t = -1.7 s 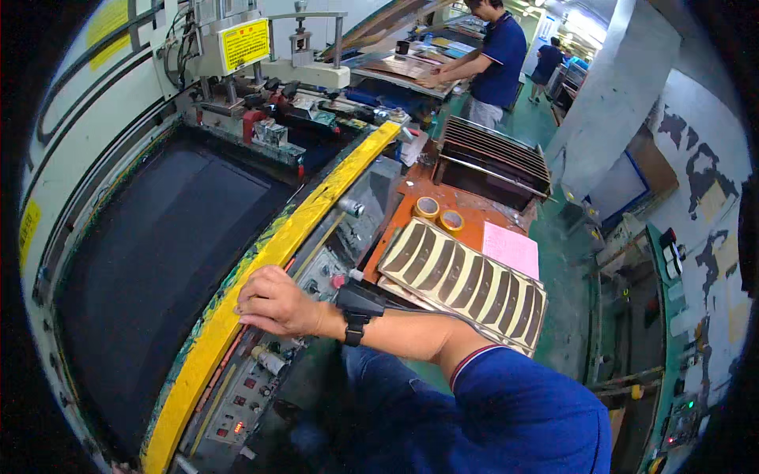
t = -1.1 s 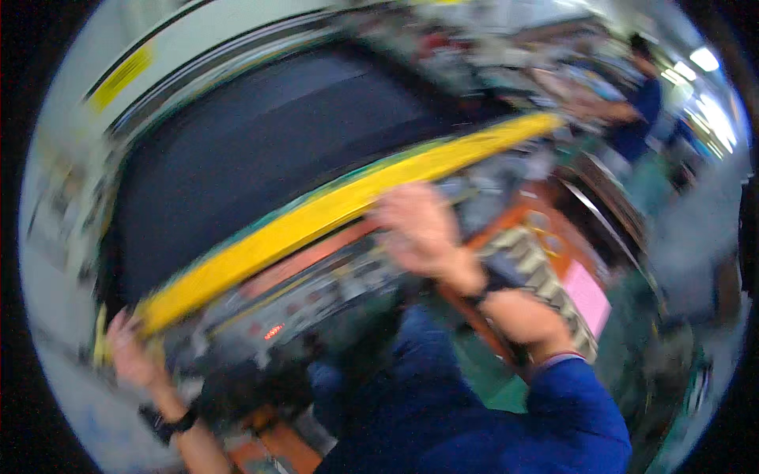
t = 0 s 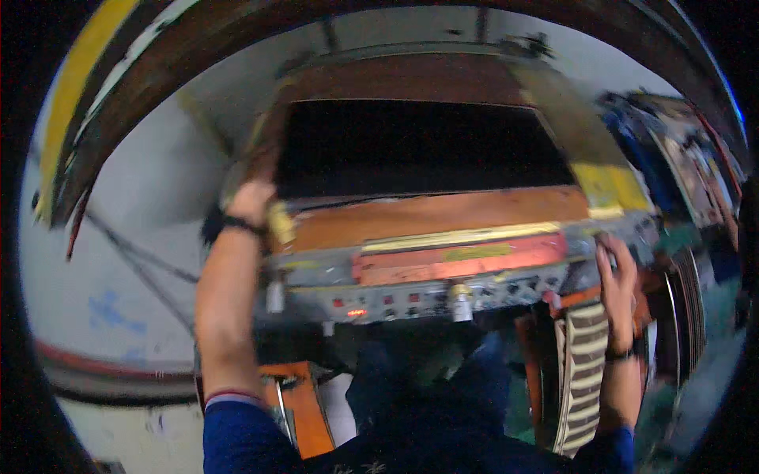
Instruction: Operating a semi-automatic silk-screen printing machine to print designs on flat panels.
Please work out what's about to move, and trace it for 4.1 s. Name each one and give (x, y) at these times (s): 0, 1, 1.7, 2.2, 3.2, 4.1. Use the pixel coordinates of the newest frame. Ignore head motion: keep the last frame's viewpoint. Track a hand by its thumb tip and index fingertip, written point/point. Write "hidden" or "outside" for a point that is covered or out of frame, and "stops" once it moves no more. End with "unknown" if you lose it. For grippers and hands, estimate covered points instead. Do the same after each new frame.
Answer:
striped panel with black printed coating: (417, 147) (444, 266) (426, 141) (433, 140) (433, 143) (424, 147)
left hand: (277, 153)/(282, 145) (160, 253)/(177, 232) (271, 163)/(275, 147) (295, 168)/(293, 144) (287, 195)/(282, 170) (292, 202)/(285, 182)
right hand: (603, 248)/(604, 235) (670, 232)/(655, 198) (607, 133)/(603, 129) (605, 130)/(599, 128) (601, 143)/(597, 138) (587, 150)/(585, 147)

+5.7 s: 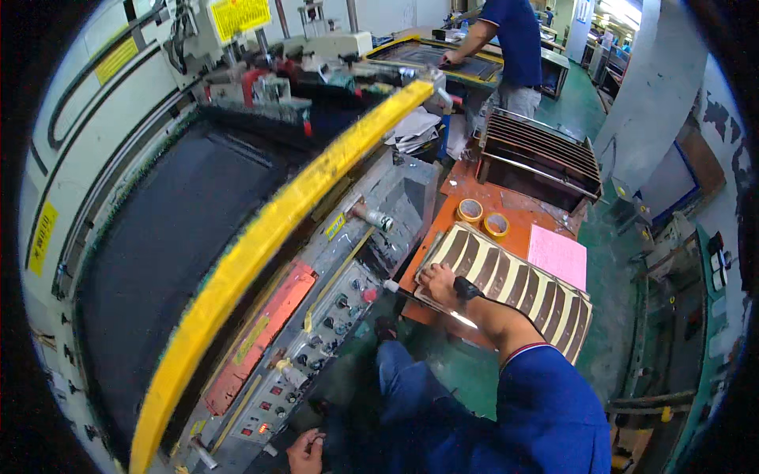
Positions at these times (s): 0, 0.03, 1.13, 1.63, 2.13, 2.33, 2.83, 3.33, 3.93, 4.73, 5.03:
glossy panel with cream stripes: (508, 288) (509, 287) (438, 342) (289, 422) (285, 445) (292, 435) (305, 415) (280, 439) (303, 413) (280, 431) (284, 418)
left hand: (318, 441)/(315, 432) (319, 440)/(317, 432) (338, 386)/(340, 368) outside outside outside outside outside outside outside outside
right hand: (429, 289)/(424, 279) (430, 289)/(425, 280) (561, 290)/(565, 282) (451, 289)/(431, 285) (404, 337)/(396, 316) (408, 335)/(400, 318) (406, 339)/(404, 323) (404, 328)/(397, 318) (415, 329)/(411, 320) (410, 319)/(403, 307) (411, 321)/(402, 309)

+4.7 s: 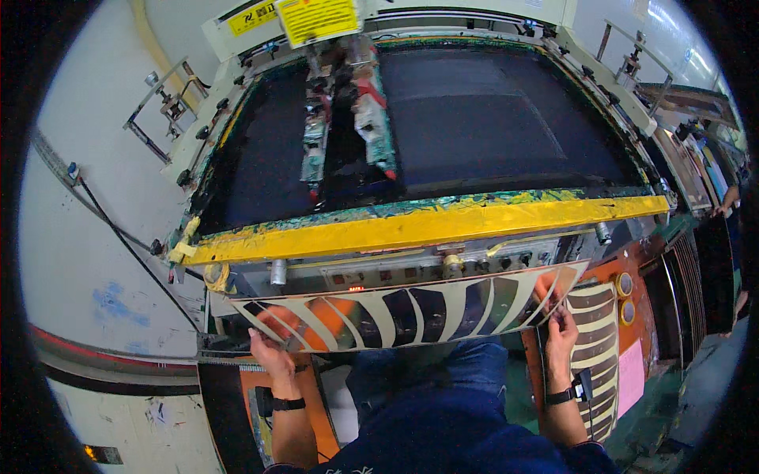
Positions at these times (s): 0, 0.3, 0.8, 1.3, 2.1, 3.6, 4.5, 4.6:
striped panel with black printed coating: hidden hidden hidden hidden hidden (408, 156) (367, 172) (325, 192)
glossy panel with cream stripes: (409, 315) (421, 308) (422, 307) (419, 307) (412, 312) (644, 187) (650, 201) (635, 189)
left hand: (250, 330)/(265, 317) (249, 331)/(262, 314) (244, 327)/(256, 313) (245, 326)/(258, 312) (244, 329)/(256, 315) (290, 171)/(294, 171) (232, 219)/(238, 212) (196, 266)/(201, 258)
right hand: (555, 317)/(557, 305) (553, 319)/(554, 306) (548, 319)/(550, 307) (551, 317)/(552, 306) (545, 319)/(544, 312) (708, 285)/(712, 275) (692, 318)/(697, 308) (686, 306)/(688, 296)

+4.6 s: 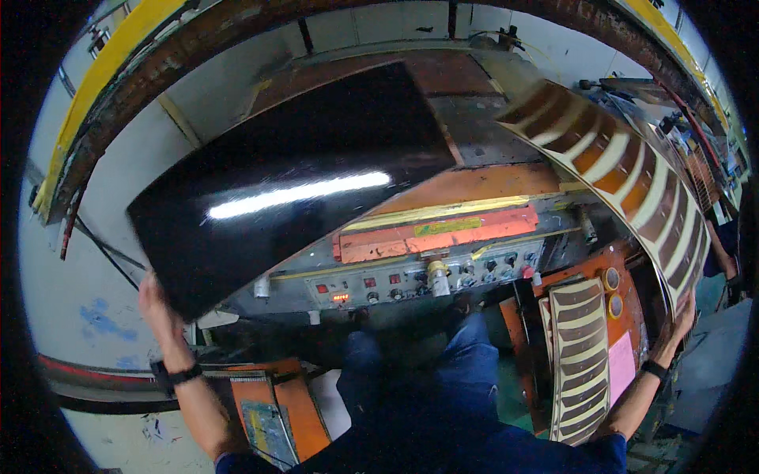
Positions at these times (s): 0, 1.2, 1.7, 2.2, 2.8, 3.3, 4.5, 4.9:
striped panel with black printed coating: (291, 181) (159, 296) (158, 299) (159, 299) (158, 298) (159, 295) (151, 306) (145, 340)
glossy panel with cream stripes: (629, 178) (405, 136) (399, 137) (403, 136) (403, 141) (407, 139) (381, 144) (381, 144)
left hand: (148, 280)/(153, 269) (120, 427)/(120, 419) (119, 428)/(121, 420) (120, 427)/(121, 420) (121, 429)/(122, 421) (126, 428)/(128, 421) (131, 439)/(130, 433) (159, 466)/(155, 459)
right hand: (685, 294)/(686, 284) (548, 126)/(544, 127) (543, 130)/(540, 135) (551, 132)/(545, 131) (551, 136)/(547, 132) (550, 132)/(546, 132) (312, 128)/(305, 126) (210, 184)/(204, 199)

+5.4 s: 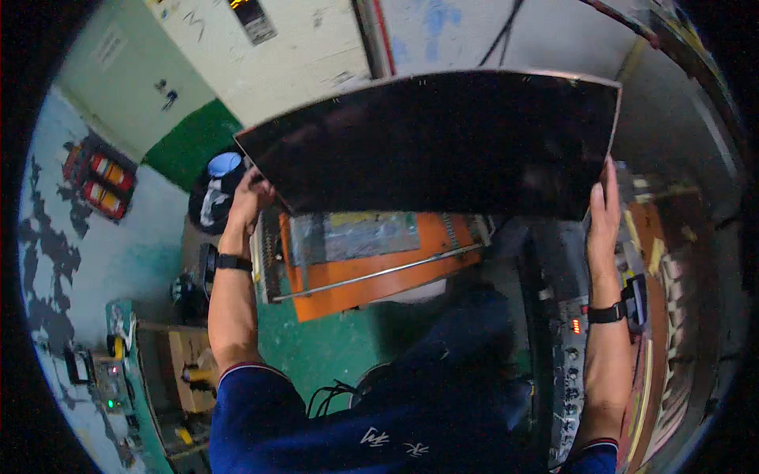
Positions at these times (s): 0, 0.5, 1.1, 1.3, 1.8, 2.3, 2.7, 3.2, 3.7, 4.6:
striped panel with black printed coating: (439, 145) (357, 153) (345, 165) (345, 161) (351, 158) (353, 161) (351, 169) (351, 178) (361, 166) hidden
left hand: (265, 185)/(264, 166) (245, 204)/(227, 189) (247, 210)/(237, 199) (215, 205)/(228, 201) (216, 187)/(228, 190) (229, 185)/(236, 190) (239, 187)/(246, 191) (251, 194)/(257, 199) (252, 211)/(248, 209) (653, 194)/(656, 195)
right hand: (596, 185)/(607, 159) (482, 148)/(490, 117) (465, 159)/(465, 129) (460, 150)/(454, 119) (460, 146)/(449, 120) (459, 154)/(454, 128) (459, 159)/(454, 135) (461, 163)/(457, 147) (465, 173)/(466, 156) (660, 437)/(655, 439)

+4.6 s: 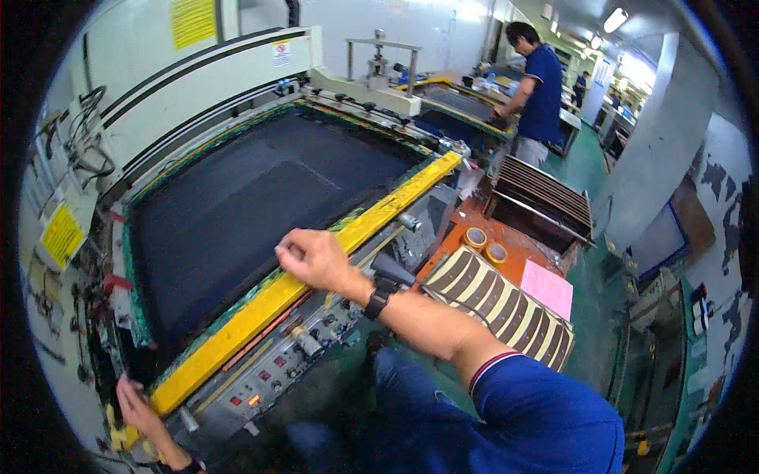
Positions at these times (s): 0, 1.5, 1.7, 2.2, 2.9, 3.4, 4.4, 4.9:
glossy panel with cream stripes: hidden hidden hidden hidden hidden hidden (208, 267) (198, 288)
left hand: (122, 385)/(121, 373) (111, 400)/(113, 391) (111, 399)/(110, 388) (114, 400)/(115, 388) (121, 390)/(124, 379) (212, 429)/(214, 418) (124, 334)/(125, 329) (127, 398)/(126, 390)
right hand: (282, 249)/(289, 249) (282, 271)/(284, 268) (285, 279)/(285, 275) (287, 281)/(287, 277) (300, 298)/(297, 293) (336, 328)/(327, 321) (326, 192)/(323, 187) (320, 152)/(301, 167)

